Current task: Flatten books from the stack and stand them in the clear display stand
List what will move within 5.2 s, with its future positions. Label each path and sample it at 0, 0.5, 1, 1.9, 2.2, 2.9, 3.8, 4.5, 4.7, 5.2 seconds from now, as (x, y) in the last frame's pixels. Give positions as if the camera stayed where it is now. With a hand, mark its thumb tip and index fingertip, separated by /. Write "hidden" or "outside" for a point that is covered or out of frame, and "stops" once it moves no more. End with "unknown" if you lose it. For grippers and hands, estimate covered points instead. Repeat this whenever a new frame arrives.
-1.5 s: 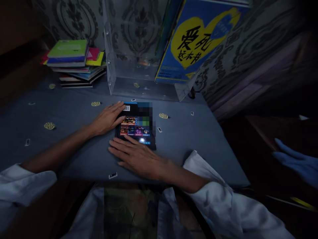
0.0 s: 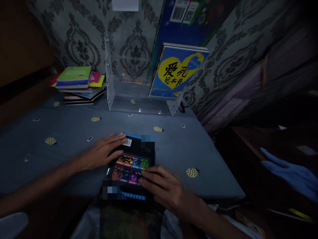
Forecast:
blue book with Earth cover: (130, 166) (143, 118) (134, 134) stops
left hand: (121, 150)/(128, 139) (122, 131)/(124, 127) (119, 137)/(120, 132) (138, 123)/(142, 119) (139, 123)/(144, 118) (139, 123)/(143, 118) (129, 129)/(133, 119) (144, 135)/(151, 126) (144, 139)/(151, 130) (145, 164)/(155, 150)
right hand: (148, 188)/(139, 180) (160, 112)/(160, 118) (146, 123)/(147, 121) (146, 125)/(141, 122) (144, 124)/(142, 118) (147, 136)/(143, 127) (148, 139)/(143, 129) (148, 140)/(144, 131) (150, 141)/(145, 134) (156, 162)/(148, 153)

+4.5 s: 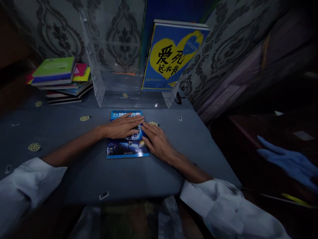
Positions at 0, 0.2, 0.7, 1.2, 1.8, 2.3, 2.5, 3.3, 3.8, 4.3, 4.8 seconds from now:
left hand: (138, 132)/(145, 122) (138, 137)/(145, 126) (140, 165)/(150, 148) (126, 143)/(133, 129) (108, 141)/(116, 127) (106, 171)/(115, 149) (110, 163)/(117, 141) (115, 134)/(120, 121) (120, 121)/(122, 111) (121, 131)/(121, 117) (124, 146)/(128, 130)
right hand: (143, 137)/(138, 128) (145, 139)/(139, 132) (152, 162)/(143, 152) (149, 156)/(140, 150) (113, 153)/(108, 145) (122, 169)/(110, 164) (121, 160)/(111, 156) (121, 134)/(116, 127) (139, 118)/(136, 111) (139, 152)/(139, 127) (142, 146)/(139, 129)

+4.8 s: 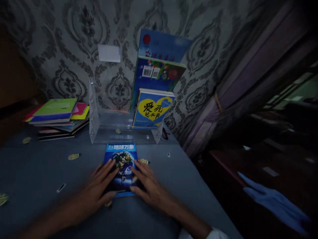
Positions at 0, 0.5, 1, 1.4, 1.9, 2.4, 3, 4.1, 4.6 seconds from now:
blue book with Earth cover: (121, 167) (121, 167) (119, 173) (124, 169) (156, 118) (152, 123) (150, 123) stops
left hand: (112, 189)/(118, 168) (107, 171)/(109, 158) (108, 163)/(106, 153) (111, 161)/(112, 151) (141, 121)/(143, 112) (140, 123)/(142, 120) (136, 119)/(135, 120) (137, 120)/(134, 121) (140, 117)/(132, 117)
right hand: (131, 189)/(129, 167) (130, 185)/(128, 167) (131, 186)/(127, 169) (136, 170)/(134, 160) (165, 123)/(162, 120) (162, 126)/(160, 125) (165, 119)/(161, 115) (166, 116)/(160, 118) (171, 113)/(166, 111)

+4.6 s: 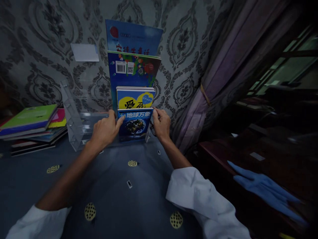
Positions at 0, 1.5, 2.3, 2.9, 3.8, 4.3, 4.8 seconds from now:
lime green book: (30, 116) (30, 116) (33, 115) (26, 127) (54, 205) (113, 188) (110, 191)
left hand: (122, 117)/(114, 118) (117, 125)/(112, 121) (47, 118)/(42, 117) (23, 141)/(33, 127) (46, 210)/(47, 188) (98, 199)/(102, 184) (96, 174)/(100, 163)
right hand: (154, 110)/(150, 108) (154, 104)/(145, 100) (97, 187)/(89, 189) (97, 186)/(91, 188) (94, 191)/(89, 187) (119, 175)/(116, 165) (118, 183)/(114, 173)

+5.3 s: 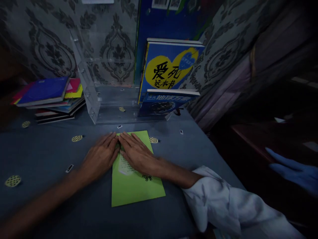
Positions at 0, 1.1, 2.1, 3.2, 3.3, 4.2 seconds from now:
left hand: (118, 147)/(119, 138) (142, 148)/(146, 135) (140, 155)/(145, 145) (118, 153)/(120, 138) (120, 152)/(122, 137) (138, 151)/(140, 136)
right hand: (118, 151)/(116, 137) (148, 143)/(143, 127) (149, 140)/(141, 134) (138, 144)/(136, 132) (141, 145)/(139, 132) (146, 150)/(142, 138)

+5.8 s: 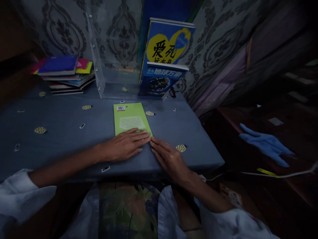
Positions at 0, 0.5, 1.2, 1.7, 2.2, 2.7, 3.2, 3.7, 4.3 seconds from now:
lime green book: (131, 121) (131, 121) (131, 121) (131, 121) (131, 121) (131, 121) (131, 121) (134, 122) (136, 149)
left hand: (142, 150)/(151, 140) (116, 118)/(121, 110) (108, 142)/(117, 129) (110, 160)/(119, 144) (115, 161)/(123, 145) (121, 136)/(125, 125) (122, 112)/(122, 106) (123, 112)/(123, 109) (125, 131)/(129, 126)
right hand: (154, 149)/(146, 143) (138, 146)/(130, 138) (120, 147)/(116, 130) (120, 147)/(114, 139) (148, 151)/(140, 139) (151, 144)/(143, 136) (135, 112)/(132, 107) (140, 122)/(136, 113) (156, 164)/(144, 154)

